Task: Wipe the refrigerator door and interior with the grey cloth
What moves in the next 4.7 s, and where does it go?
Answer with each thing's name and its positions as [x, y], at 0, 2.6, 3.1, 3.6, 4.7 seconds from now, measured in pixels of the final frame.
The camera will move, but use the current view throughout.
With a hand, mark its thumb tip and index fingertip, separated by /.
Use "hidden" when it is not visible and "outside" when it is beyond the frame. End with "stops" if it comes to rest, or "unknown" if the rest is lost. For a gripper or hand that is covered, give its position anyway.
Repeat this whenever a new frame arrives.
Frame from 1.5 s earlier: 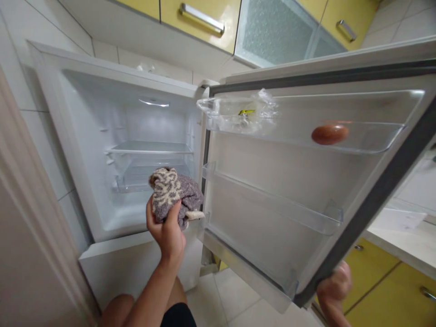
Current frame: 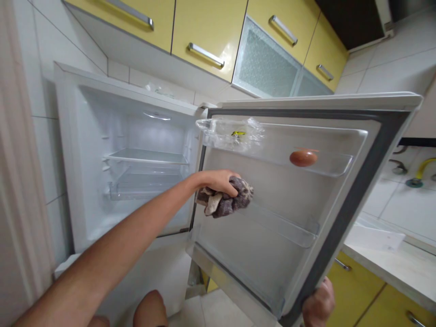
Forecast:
grey patterned cloth: [226, 197] [343, 319] [371, 317] [248, 273] [249, 195]
left hand: [232, 195]/[242, 191] [327, 307]/[332, 291] [322, 262]/[320, 268] [222, 240]/[217, 239] [255, 188]/[254, 183]

